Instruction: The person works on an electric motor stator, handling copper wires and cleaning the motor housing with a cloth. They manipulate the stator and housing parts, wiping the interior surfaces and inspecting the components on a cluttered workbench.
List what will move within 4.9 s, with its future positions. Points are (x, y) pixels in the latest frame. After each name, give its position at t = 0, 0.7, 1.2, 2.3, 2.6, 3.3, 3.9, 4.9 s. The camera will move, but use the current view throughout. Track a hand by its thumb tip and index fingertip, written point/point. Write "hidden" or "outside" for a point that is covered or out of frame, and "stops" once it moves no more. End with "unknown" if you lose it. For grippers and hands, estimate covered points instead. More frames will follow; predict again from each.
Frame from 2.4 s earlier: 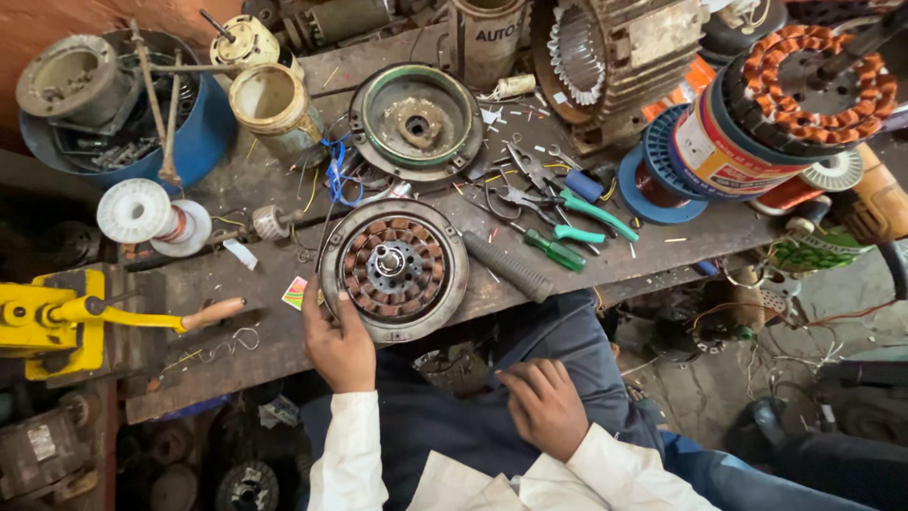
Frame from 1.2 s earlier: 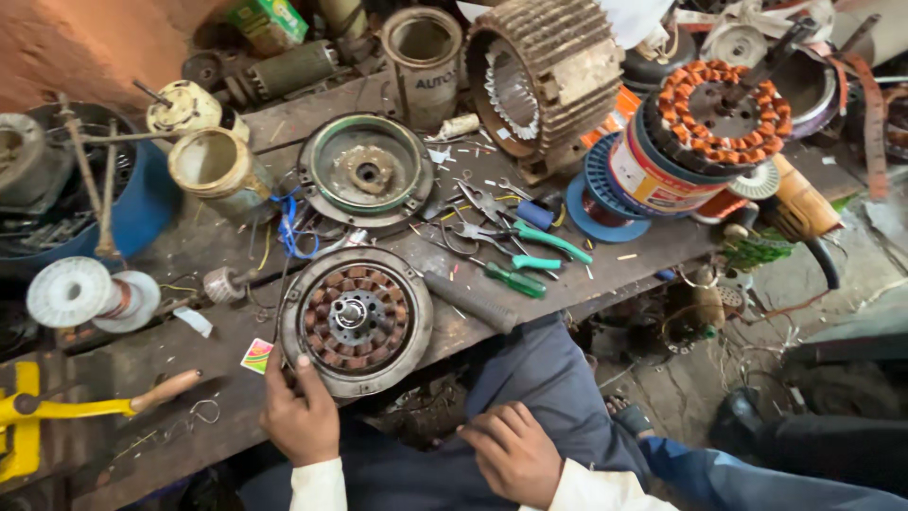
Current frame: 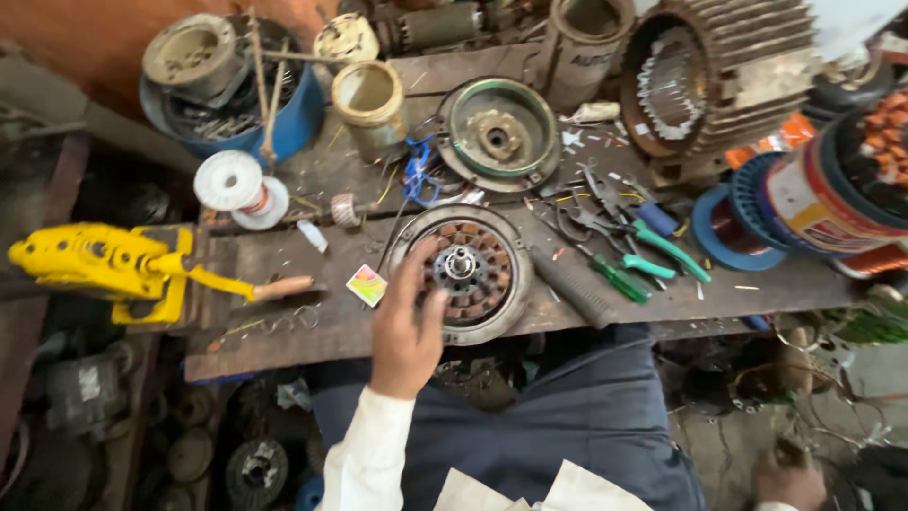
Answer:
copper-wound stator in round metal housing: (460, 271) (476, 274) (474, 282) (478, 279) (475, 282) (480, 282) (477, 282) (472, 288)
left hand: (440, 292)/(425, 248) (458, 264)/(449, 235) (467, 272)/(457, 253) (478, 281)/(482, 248) (477, 281)/(482, 255) (485, 279)/(487, 255) (482, 281)/(486, 258) (449, 299)/(441, 255)
right hand: (780, 416)/(786, 394) (704, 427)/(703, 407) (627, 435)/(624, 412) (618, 421)/(610, 401) (618, 421)/(610, 401) (620, 421)/(612, 402) (619, 419)/(611, 402) (533, 284)/(520, 240)

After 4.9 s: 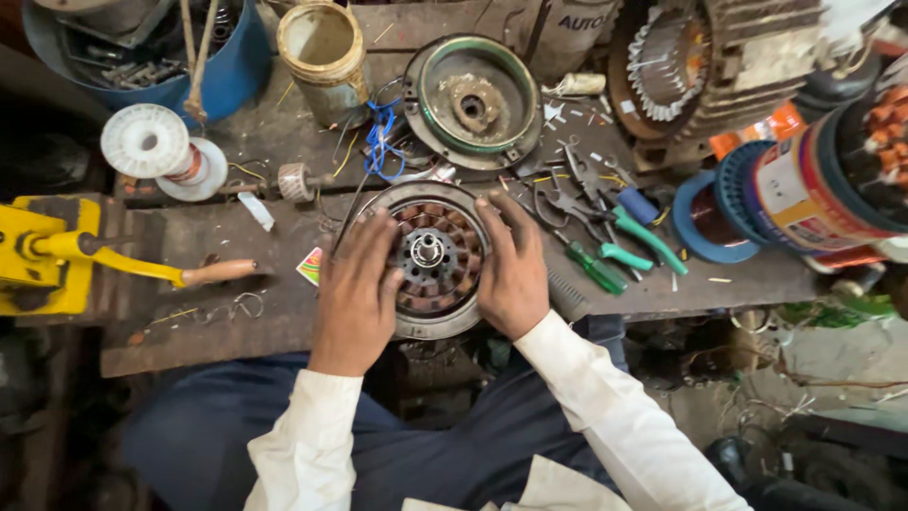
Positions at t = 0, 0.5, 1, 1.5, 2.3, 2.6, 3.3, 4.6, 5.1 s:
copper-wound stator in round metal housing: (426, 257) (402, 251) (407, 247) (410, 243) (407, 238) (399, 226) (402, 225) (407, 253) (421, 263)
left hand: (399, 270)/(391, 219) (391, 243)/(405, 199) (392, 244)/(402, 209) (390, 246)/(391, 210) (367, 227)/(355, 202) (361, 219)/(350, 172) (380, 229)/(369, 177) (376, 256)/(366, 212) (386, 277)/(373, 229)
right hand: (493, 252)/(482, 203) (444, 275)/(419, 203) (461, 254)/(427, 204) (471, 252)/(441, 207) (484, 246)/(474, 190) (483, 254)/(484, 209) (488, 279)/(490, 235) outside unknown

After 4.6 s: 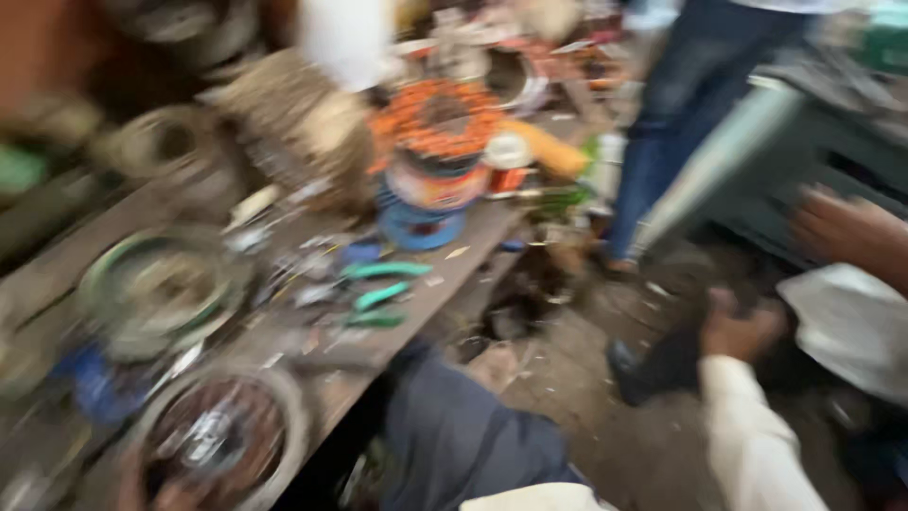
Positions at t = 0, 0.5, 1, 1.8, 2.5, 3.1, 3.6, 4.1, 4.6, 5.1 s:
copper-wound stator in round metal housing: (216, 437) (225, 441) (235, 436) (261, 425) stops
pair of red and grey test wires: hidden hidden hidden (393, 434) (385, 432) (363, 430) (361, 416) (360, 418) (369, 405) (362, 408)
left hand: (164, 476)/(120, 451) (171, 495)/(130, 464) (178, 492)/(141, 459) outside outside/(369, 486) (358, 467)/(349, 449) (354, 461)/(358, 440) (365, 469)/(359, 458) (359, 470)/(362, 460) (354, 469)/(359, 457)

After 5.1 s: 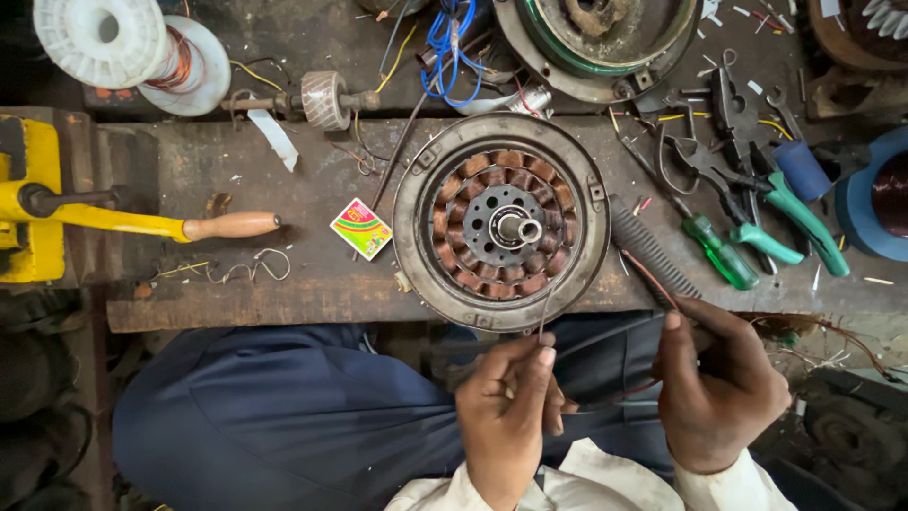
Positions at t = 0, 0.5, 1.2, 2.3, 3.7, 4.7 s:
pair of red and grey test wires: (610, 312) (604, 312) (597, 314) (582, 308) (578, 296) (579, 295)
right hand: (673, 317)/(687, 301) (666, 315)/(676, 298) (651, 316)/(664, 302) (621, 315)/(632, 303) (626, 286)/(636, 267) (627, 293)/(637, 277)

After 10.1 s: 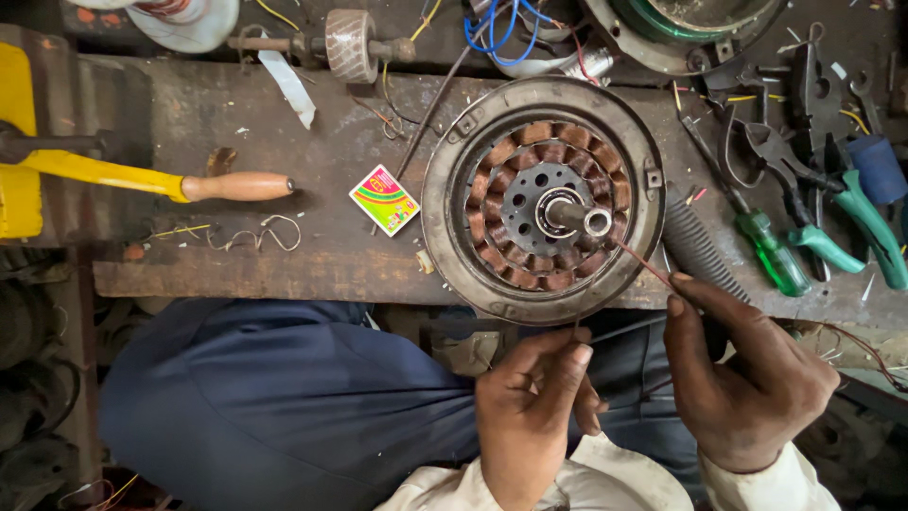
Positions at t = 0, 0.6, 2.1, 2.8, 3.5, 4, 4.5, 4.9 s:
copper-wound stator in round metal housing: (546, 203) (546, 203) (546, 203) (566, 214) (556, 200) (563, 199) (551, 187) (552, 181)
pair of red and grey test wires: (627, 301) (625, 301) (794, 439) (871, 428) (780, 376) (817, 384) (780, 377) (767, 372)
left hand: (580, 353)/(588, 339) (581, 351)/(589, 339) (759, 486)/(769, 466) (666, 282)/(654, 215) (641, 264)/(634, 205) (590, 252)/(576, 219) (465, 234)/(495, 166) (462, 232)/(483, 172)
right hand: (678, 295)/(693, 276) (677, 295)/(690, 277) (776, 455)/(767, 439) (848, 459)/(851, 448) (768, 410)/(771, 401) (803, 417)/(801, 406) (767, 415)/(775, 407) (754, 406)/(757, 398)

